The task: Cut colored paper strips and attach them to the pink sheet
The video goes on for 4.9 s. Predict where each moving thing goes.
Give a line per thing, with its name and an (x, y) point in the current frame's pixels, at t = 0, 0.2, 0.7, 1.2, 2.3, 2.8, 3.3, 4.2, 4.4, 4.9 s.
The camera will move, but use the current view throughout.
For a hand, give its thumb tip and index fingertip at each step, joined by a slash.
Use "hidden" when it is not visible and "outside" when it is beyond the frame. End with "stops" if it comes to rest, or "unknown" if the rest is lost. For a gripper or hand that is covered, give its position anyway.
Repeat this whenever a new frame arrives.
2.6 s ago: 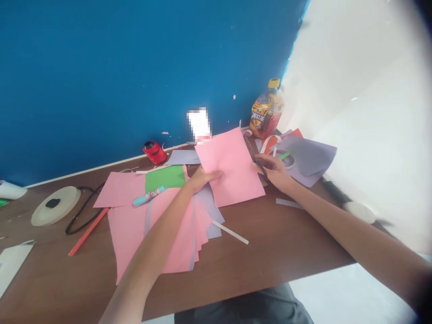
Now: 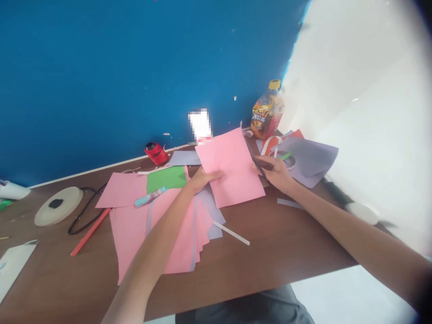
pink paper sheet with lavender and white border strips: (231, 167) (229, 167) (228, 166) (224, 167) (223, 158) (221, 156) (223, 155) (225, 153) (226, 156) (232, 149)
black-handled scissors: (259, 161) (259, 161) (261, 158) (262, 157) (262, 158) (259, 162) (262, 161) (263, 161) (264, 159) (272, 151)
left hand: (223, 175)/(222, 164) (221, 174)/(221, 164) (220, 171)/(219, 160) (219, 171)/(219, 163) (218, 166)/(217, 158) (217, 165)/(216, 157) (224, 178)/(223, 164) (223, 173)/(224, 163) (225, 177)/(224, 164) (226, 174)/(226, 166)
right hand: (253, 168)/(248, 162) (253, 169)/(250, 163) (261, 165)/(257, 158) (260, 164)/(257, 155) (255, 164)/(255, 157) (251, 172)/(252, 161) (253, 168)/(256, 160) (253, 166)/(255, 158) (255, 163)/(257, 155) (262, 157)/(266, 147)

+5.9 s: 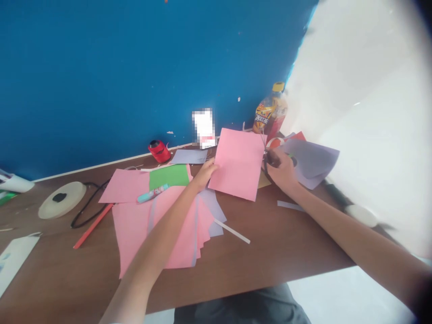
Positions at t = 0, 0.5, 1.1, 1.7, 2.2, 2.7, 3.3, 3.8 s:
pink paper sheet with lavender and white border strips: (238, 164) (239, 178) (238, 182) stops
black-handled scissors: (269, 156) (269, 152) (250, 169) (257, 165) (257, 165) (255, 165) (255, 166) (260, 160)
left hand: (220, 166)/(224, 160) (224, 168)/(226, 159) (231, 169)/(230, 172) (198, 153)/(201, 163) (205, 155)/(205, 160) (209, 156)/(209, 159) (211, 158)/(209, 157) (217, 162)/(217, 166)
right hand: (264, 163)/(262, 152) (270, 163)/(266, 148) (256, 173)/(243, 168) (261, 168)/(252, 160) (261, 170)/(252, 160) (260, 171)/(251, 161) (260, 171)/(251, 162) (264, 168)/(257, 156)

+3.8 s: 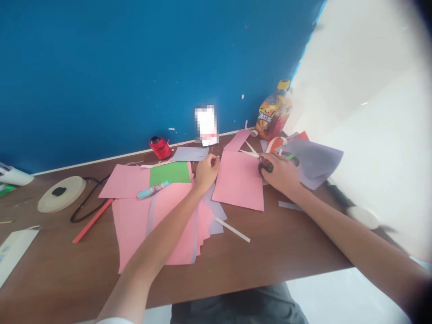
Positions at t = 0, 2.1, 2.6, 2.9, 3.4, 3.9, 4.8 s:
pink paper sheet with lavender and white border strips: (240, 181) hidden hidden hidden (241, 198) (247, 192) (245, 212)
black-handled scissors: (261, 159) (261, 161) (264, 158) (264, 158) (274, 151) (269, 152) (253, 169)
right hand: (265, 167)/(259, 156) (262, 167)/(260, 159) (264, 164)/(262, 151) (264, 166)/(265, 147) (272, 158)/(275, 146) (268, 160)/(271, 149) (258, 175)/(251, 165)

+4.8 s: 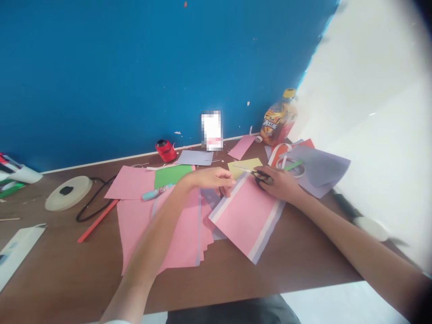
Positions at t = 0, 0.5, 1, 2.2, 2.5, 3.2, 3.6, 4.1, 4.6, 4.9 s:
black-handled scissors: (257, 175) (256, 176) (256, 176) (273, 164) (272, 167) (265, 169) (267, 166) (272, 166) (270, 167) (267, 165)
green paper piece: (172, 176) (172, 176) hidden (239, 161) (243, 172) (244, 175) (239, 170) (237, 170) (232, 166) (239, 176)
left hand: (238, 186)/(232, 190) (193, 170)/(184, 172) unknown
right hand: (262, 180)/(256, 170) (261, 181)/(254, 171) (261, 181)/(254, 172) (266, 166)/(265, 164) (261, 172)/(266, 166) (264, 176)/(263, 166) (262, 173)/(263, 162) (263, 172)/(267, 155) (260, 173)/(265, 158) (261, 172)/(263, 160)

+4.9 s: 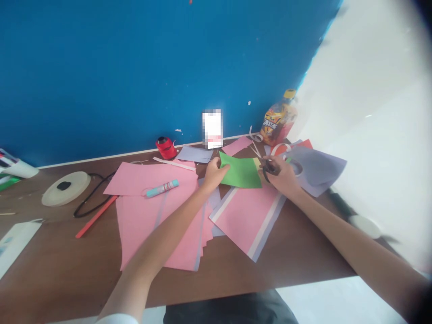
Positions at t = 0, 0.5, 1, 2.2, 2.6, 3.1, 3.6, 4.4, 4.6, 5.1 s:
black-handled scissors: (266, 164) (267, 164) (272, 165) (273, 168) (270, 166) (272, 168) (268, 170) (263, 173) stops
green paper piece: (240, 172) (237, 160) (246, 163) (242, 169) (240, 176) (234, 163) (226, 151) stops
left hand: (229, 166)/(227, 164) (224, 160)/(223, 157) (237, 168)/(236, 167) (211, 144)/(232, 155) (237, 172)/(236, 170) (228, 161)/(227, 159) (221, 155)/(219, 153) stops
right hand: (260, 171)/(263, 159) (259, 170)/(262, 158) (262, 170)/(268, 159) (264, 169)/(268, 160) (260, 172)/(265, 161) (262, 169)/(265, 159) (258, 172)/(260, 168) (254, 178)/(253, 171) stops

